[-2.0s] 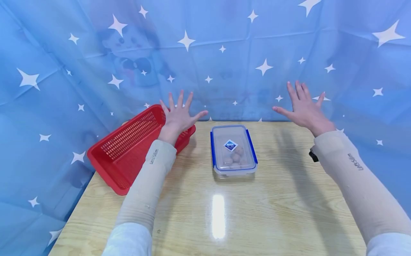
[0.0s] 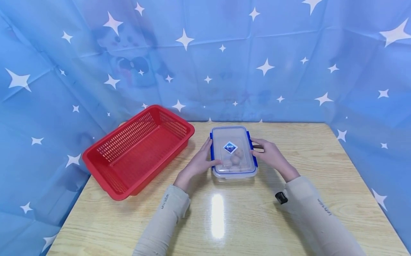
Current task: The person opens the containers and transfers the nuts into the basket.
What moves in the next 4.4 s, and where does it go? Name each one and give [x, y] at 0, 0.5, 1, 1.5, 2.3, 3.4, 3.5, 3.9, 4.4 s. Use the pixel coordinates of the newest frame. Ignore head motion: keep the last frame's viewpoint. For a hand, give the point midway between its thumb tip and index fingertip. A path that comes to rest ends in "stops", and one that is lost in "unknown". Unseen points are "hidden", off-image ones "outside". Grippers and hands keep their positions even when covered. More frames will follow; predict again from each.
right hand: [256, 144] [258, 145] [257, 143] [257, 142] [254, 147] [251, 159] stops

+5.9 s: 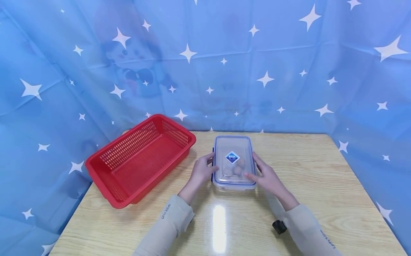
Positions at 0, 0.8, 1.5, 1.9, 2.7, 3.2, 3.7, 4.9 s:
clear plastic lid with blue seal: [234, 160] [233, 159] [232, 154] [232, 146] [236, 137] [235, 137] [240, 143] [242, 147]
left hand: [221, 159] [221, 158] [218, 150] [218, 143] [217, 137] [215, 137] [216, 141] [225, 152]
right hand: [255, 163] [254, 161] [256, 155] [258, 147] [263, 140] [269, 138] [273, 147] [274, 155]

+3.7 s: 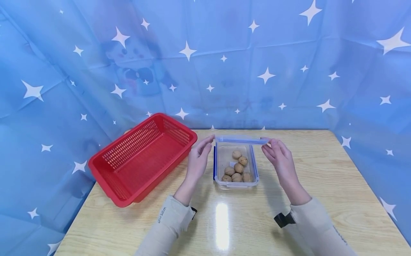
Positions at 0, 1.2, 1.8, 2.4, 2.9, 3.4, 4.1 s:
clear plastic lid with blue seal: [241, 141] [244, 145] [253, 144] [265, 145] [273, 145] [281, 147] [287, 156]
left hand: [217, 139] [226, 150] [237, 153] [249, 155] [256, 156] [272, 161] [282, 165]
right hand: [274, 144] [275, 152] [285, 153] [297, 154] [306, 154] [316, 156] [319, 165]

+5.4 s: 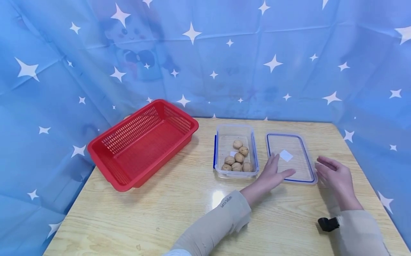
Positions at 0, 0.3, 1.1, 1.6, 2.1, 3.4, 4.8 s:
left hand: [292, 160] [298, 156] [272, 141] [259, 144] [257, 155] [256, 169] [255, 166]

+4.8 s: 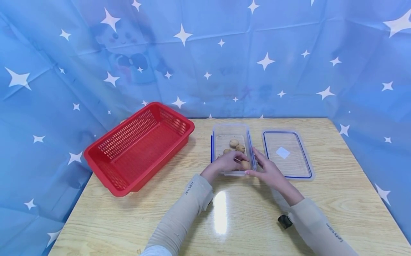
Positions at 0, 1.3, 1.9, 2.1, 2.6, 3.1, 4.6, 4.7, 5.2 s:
walnut: [245, 165] [245, 156] [240, 147] [238, 144] [232, 136] [222, 129] [161, 104] [159, 105] [152, 115]
left hand: [252, 165] [251, 155] [246, 147] [244, 143] [237, 135] [227, 128] [166, 103] [162, 104] [157, 115]

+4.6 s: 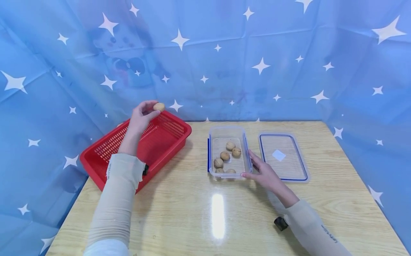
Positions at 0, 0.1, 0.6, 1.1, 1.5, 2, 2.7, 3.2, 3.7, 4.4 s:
walnut: [159, 107] [156, 108] [149, 118] [161, 131] [164, 138] [163, 142] [162, 148] stops
left hand: [163, 106] [160, 107] [154, 118] [165, 131] [170, 139] [168, 143] [167, 139] [167, 136] [168, 130] [178, 119]

